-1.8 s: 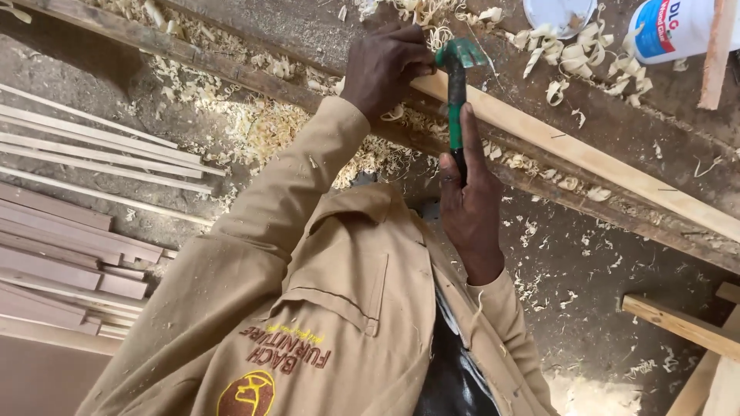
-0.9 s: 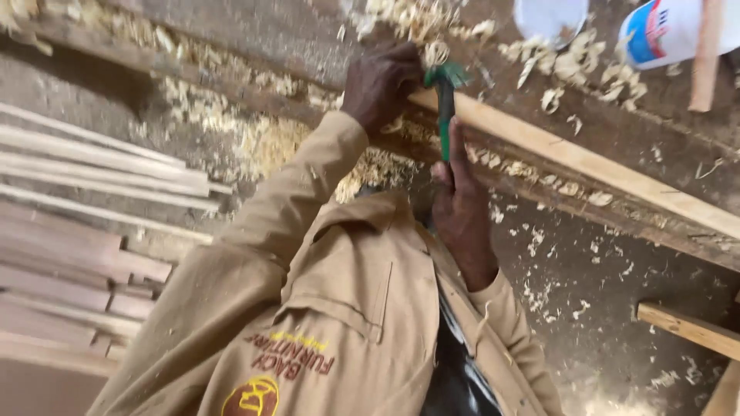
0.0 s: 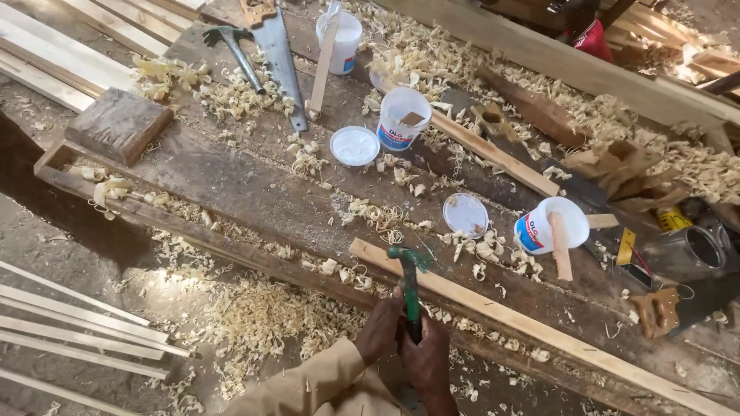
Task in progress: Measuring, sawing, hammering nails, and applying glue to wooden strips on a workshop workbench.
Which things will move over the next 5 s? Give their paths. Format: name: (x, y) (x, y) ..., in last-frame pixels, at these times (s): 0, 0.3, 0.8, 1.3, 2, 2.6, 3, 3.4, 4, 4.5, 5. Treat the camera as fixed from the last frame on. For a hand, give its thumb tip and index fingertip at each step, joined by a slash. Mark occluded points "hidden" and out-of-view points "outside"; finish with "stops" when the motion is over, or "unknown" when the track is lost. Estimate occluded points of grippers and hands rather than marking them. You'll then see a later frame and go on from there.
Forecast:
green claw hammer: (410, 291) (416, 293) (454, 298) (464, 296) (482, 293) (476, 295) (495, 263) (547, 275) stops
long wooden strip: (567, 343) (567, 343) (567, 343) (545, 330) (542, 320) (550, 326) (612, 347) (644, 347) (622, 346) (585, 342) (543, 325)
left hand: (399, 284)/(411, 321) (407, 297)/(406, 332) (422, 315)/(425, 316) (445, 273)/(442, 277) (442, 271)/(442, 274) (445, 274)/(440, 272) (441, 272)/(453, 275) (525, 302)/(545, 305) (499, 294)/(490, 285) (503, 289)/(483, 283) (408, 266)/(391, 263)
right hand: (393, 320)/(396, 328) (405, 322)/(412, 337) (432, 320)/(429, 327) (456, 326)/(475, 299) (466, 325)/(482, 299) (471, 325)/(480, 305) (502, 294)/(501, 272) (537, 288)/(494, 289) (642, 288)/(647, 286) (620, 370)/(621, 351) (567, 312)/(566, 302)

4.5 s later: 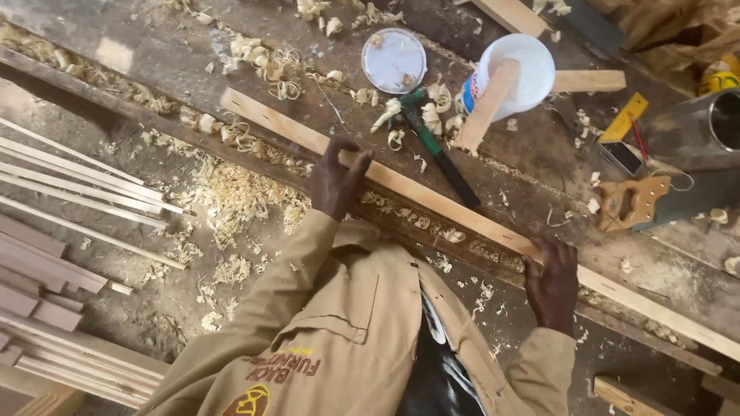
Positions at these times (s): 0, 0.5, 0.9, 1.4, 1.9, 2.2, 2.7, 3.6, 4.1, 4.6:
long wooden strip: (480, 225) (429, 202) (360, 157) (333, 144) (314, 136) (319, 129) (327, 137) (326, 137) (324, 140) (288, 131)
flat wooden glue spreader: (487, 104) (487, 104) (487, 104) (471, 90) (452, 74) (496, 73) (528, 98) (495, 132) (478, 92) (130, 17)
left hand: (372, 154)/(357, 147) (268, 122)/(257, 119) (256, 113)/(262, 101) (265, 112)/(253, 79) (259, 113)/(248, 70) (264, 117)/(277, 108) (268, 118)/(279, 116) (269, 119)/(275, 117) (268, 122)/(275, 116) (241, 117)/(257, 109)
right hand: (525, 259)/(533, 240) (449, 188)/(458, 177) (426, 139)/(444, 125) (430, 105)/(473, 49) (478, 85)/(482, 62) (528, 101)/(525, 95) (551, 136)/(555, 140) (511, 142)/(510, 167) (484, 120)/(486, 118) (158, 38)/(179, 46)

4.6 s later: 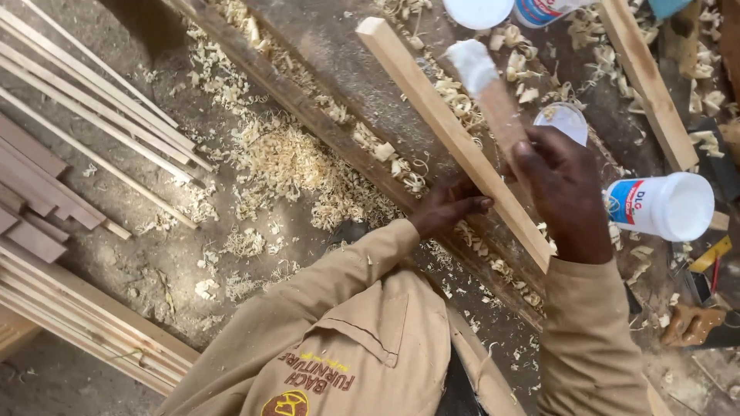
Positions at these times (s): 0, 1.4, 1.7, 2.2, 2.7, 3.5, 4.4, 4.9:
long wooden strip: (520, 225) (555, 253) (549, 250) (541, 227) (536, 219) (524, 208) (535, 219) (544, 225)
flat wooden glue spreader: (499, 113) (483, 135) (504, 169) (542, 234) (566, 276) (625, 327) (708, 274) (726, 325)
left hand: (489, 202)/(495, 191) (486, 193)/(498, 179) (488, 195)/(499, 187) (492, 196)/(496, 191) (491, 200)/(496, 195) (500, 195)/(489, 206) (503, 195)/(497, 195) (511, 197)/(499, 195)
right hand: (517, 144)/(504, 141) (507, 160)/(508, 143) (523, 188)/(527, 170) (558, 249)/(565, 235) (584, 299)/(592, 288) (659, 345)/(656, 341) (725, 299)/(704, 298) (712, 343)/(707, 332)

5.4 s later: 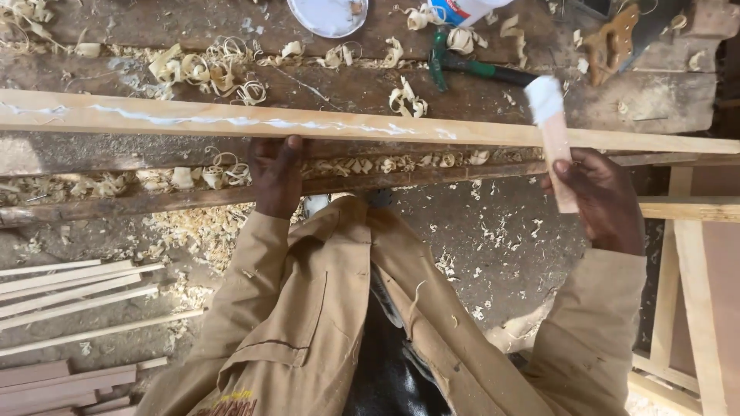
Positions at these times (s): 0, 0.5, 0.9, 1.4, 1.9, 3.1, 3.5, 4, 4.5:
long wooden strip: (358, 126) (377, 130) (389, 128) (397, 129) (422, 133) (407, 125) (386, 131) (377, 134) (367, 138)
flat wooden glue spreader: (555, 144) (538, 151) (567, 147) (605, 155) (642, 167) (575, 164) (516, 170) (431, 174) (385, 186)
right hand: (558, 165)/(551, 152) (555, 173)/(557, 164) (584, 163)/(585, 157) (620, 165)/(624, 158) (655, 179)/(663, 169) (580, 206)/(580, 194) (516, 219)/(519, 200) (454, 234)/(451, 207) (428, 230)/(416, 216)

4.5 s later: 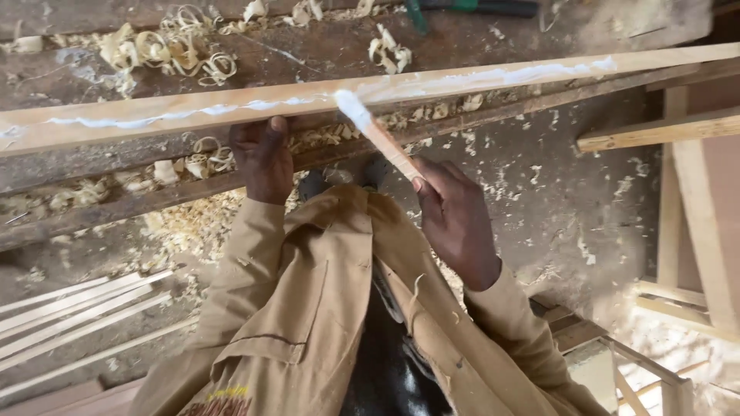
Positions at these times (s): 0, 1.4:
long wooden strip: (353, 92) (333, 87)
flat wooden glue spreader: (382, 139) outside
right hand: (433, 178)/(419, 166) outside

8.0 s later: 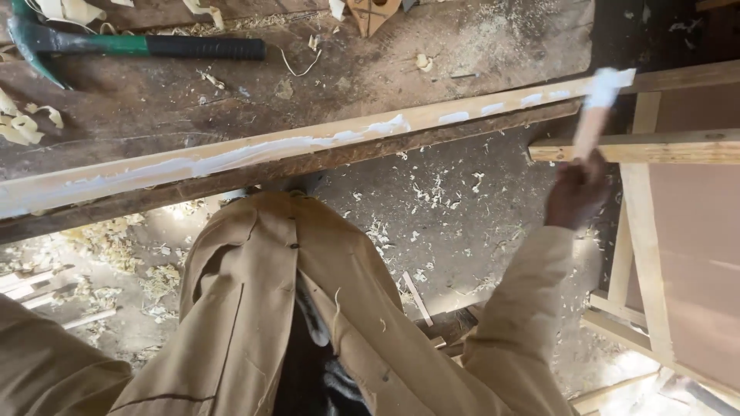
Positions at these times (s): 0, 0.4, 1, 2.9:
long wooden strip: hidden (148, 169) outside outside
flat wooden glue spreader: (592, 118) (517, 132) outside hidden
right hand: (578, 163)/(581, 147) (519, 177)/(530, 155) outside (282, 192)/(269, 178)

